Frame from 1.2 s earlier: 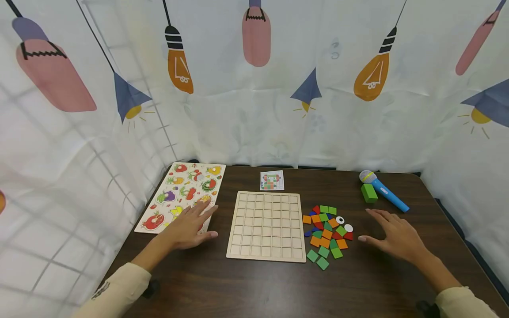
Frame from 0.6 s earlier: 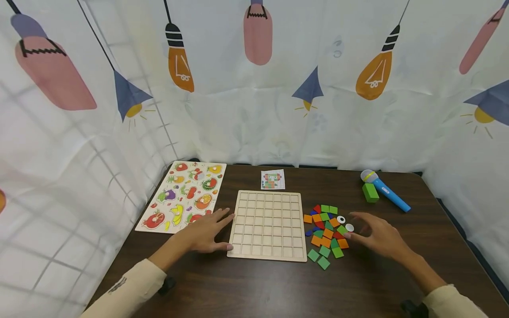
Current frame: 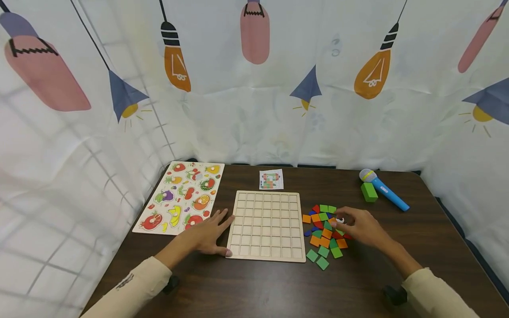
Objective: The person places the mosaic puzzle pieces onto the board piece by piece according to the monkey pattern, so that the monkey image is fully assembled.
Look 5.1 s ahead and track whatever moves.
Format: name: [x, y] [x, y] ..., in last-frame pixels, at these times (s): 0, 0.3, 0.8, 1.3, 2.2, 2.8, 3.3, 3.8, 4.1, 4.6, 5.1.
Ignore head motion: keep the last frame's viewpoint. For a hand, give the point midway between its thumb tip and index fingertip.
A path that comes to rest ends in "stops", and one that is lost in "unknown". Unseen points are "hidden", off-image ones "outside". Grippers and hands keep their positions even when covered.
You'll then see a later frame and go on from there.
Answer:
right hand: [327, 220] [319, 214] [312, 208] [306, 210] [304, 207] [305, 209] [304, 213] [301, 206] [297, 206] [295, 211] [294, 212]

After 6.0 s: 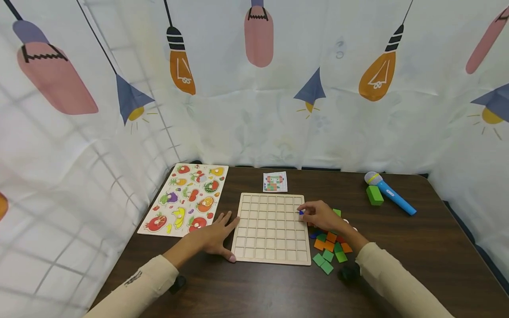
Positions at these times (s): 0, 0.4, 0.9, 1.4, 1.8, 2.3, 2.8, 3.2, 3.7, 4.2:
right hand: [292, 216] [288, 217] [292, 217] [293, 218] [292, 219] [299, 214] [314, 210] [310, 206] stops

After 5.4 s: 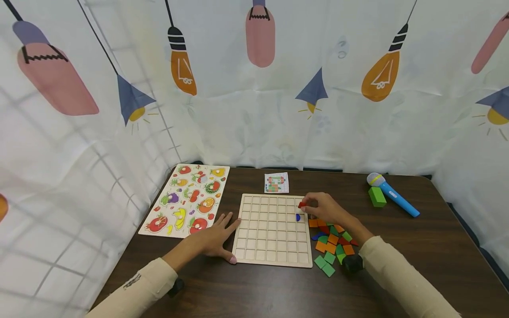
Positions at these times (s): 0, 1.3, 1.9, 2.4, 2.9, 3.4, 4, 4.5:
red quarter-circle piece: [302, 205] [291, 205] [291, 204] [291, 208] stops
right hand: [295, 210] [283, 207] [282, 207] [285, 212] [285, 212] [285, 211] [304, 218] [306, 224]

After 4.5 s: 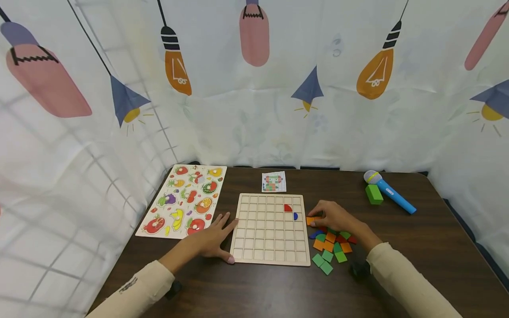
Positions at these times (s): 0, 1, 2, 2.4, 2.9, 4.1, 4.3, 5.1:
orange square piece: [311, 221] [310, 221] [311, 221] [311, 221] [312, 218] [303, 212] [298, 213] [293, 213]
right hand: [303, 223] [301, 224] [301, 225] [301, 224] [301, 222] [293, 215] [290, 216] [286, 216]

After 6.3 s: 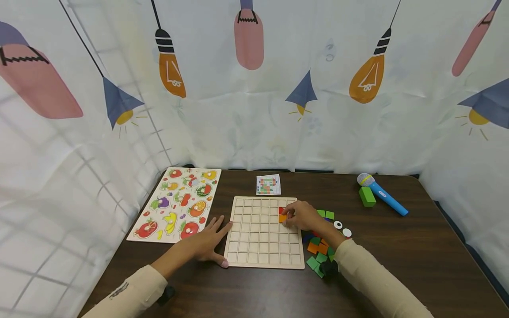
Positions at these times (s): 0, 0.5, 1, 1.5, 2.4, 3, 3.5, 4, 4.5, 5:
red quarter-circle piece: [317, 233] [317, 233] [317, 233] [317, 233] [318, 233] [318, 234] [317, 233] [316, 227] [310, 226] [296, 224]
right hand: [275, 222] [276, 221] [282, 217] [302, 230] [311, 236] [310, 236] [309, 240] [308, 233] [300, 231] [288, 229]

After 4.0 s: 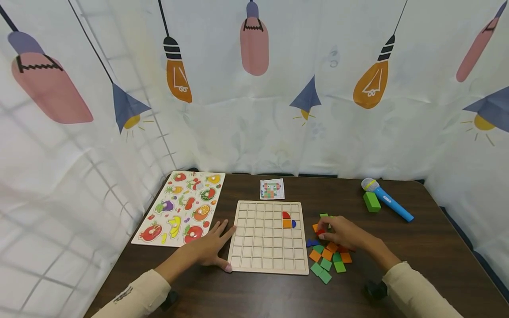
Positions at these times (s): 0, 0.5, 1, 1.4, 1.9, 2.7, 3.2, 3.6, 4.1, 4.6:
red quarter-circle piece: [321, 231] [314, 230] [300, 228] [292, 229] [288, 230] stops
right hand: [313, 237] [304, 236] [292, 234] [281, 232] [278, 234] [279, 234] [281, 235] [286, 231] [312, 247] [317, 282]

